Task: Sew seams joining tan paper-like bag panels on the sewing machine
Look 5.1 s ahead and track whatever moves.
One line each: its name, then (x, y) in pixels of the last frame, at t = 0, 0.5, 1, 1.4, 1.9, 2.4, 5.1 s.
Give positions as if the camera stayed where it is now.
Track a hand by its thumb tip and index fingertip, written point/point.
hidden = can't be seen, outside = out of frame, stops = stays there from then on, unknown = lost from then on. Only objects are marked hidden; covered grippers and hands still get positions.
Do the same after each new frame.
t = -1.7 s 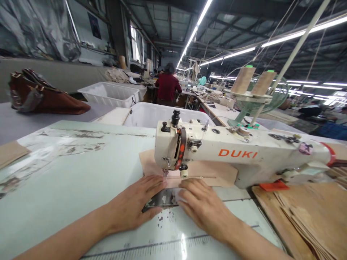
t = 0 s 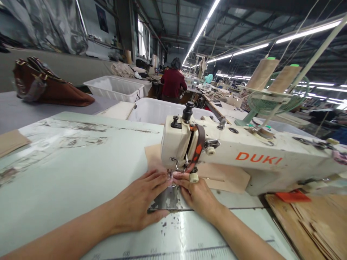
tan bag panel with zipper: (203, 174) (203, 173) (213, 256) outside outside (214, 254) (204, 211)
left hand: (166, 212)/(176, 181) (167, 211)/(176, 184) outside outside outside outside (165, 245)/(177, 201)
right hand: (182, 186)/(171, 181) (186, 183)/(180, 177) outside outside outside outside unknown

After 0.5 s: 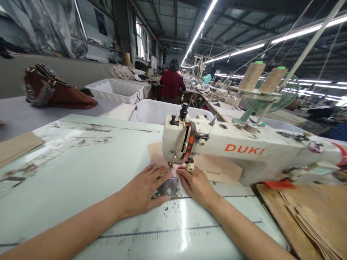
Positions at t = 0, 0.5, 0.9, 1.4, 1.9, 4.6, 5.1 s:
tan bag panel with zipper: (200, 166) (207, 230) (207, 235) (207, 232) (207, 226) (200, 198) (196, 193)
left hand: (168, 199)/(175, 176) outside outside outside outside (167, 225)/(177, 190) (163, 216)/(175, 184)
right hand: (185, 176)/(179, 171) outside (185, 235)/(178, 237) outside outside unknown

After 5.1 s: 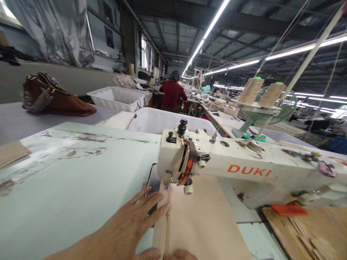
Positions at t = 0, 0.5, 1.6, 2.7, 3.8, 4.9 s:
tan bag panel with zipper: (195, 220) (198, 219) (199, 226) (200, 232) (194, 201) (191, 196)
left hand: (154, 252)/(170, 208) outside/(171, 233) outside/(169, 239) outside/(167, 249) (156, 230)/(172, 204) (162, 223)/(175, 192)

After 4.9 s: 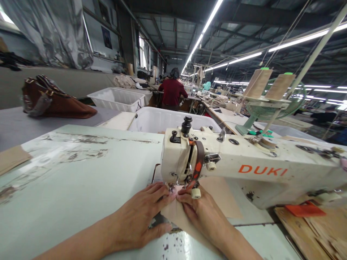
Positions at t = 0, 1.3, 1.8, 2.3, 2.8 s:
tan bag panel with zipper: (198, 199) (190, 240) (210, 246) (212, 224) (211, 224)
left hand: (169, 229)/(181, 195) (151, 219)/(162, 199) (166, 237)/(174, 203) (164, 235)/(175, 200) (164, 232)/(175, 197)
right hand: (184, 201)/(175, 201) (219, 206)/(230, 211) (177, 212)/(174, 191) (176, 211)/(173, 189) (176, 207)/(174, 187)

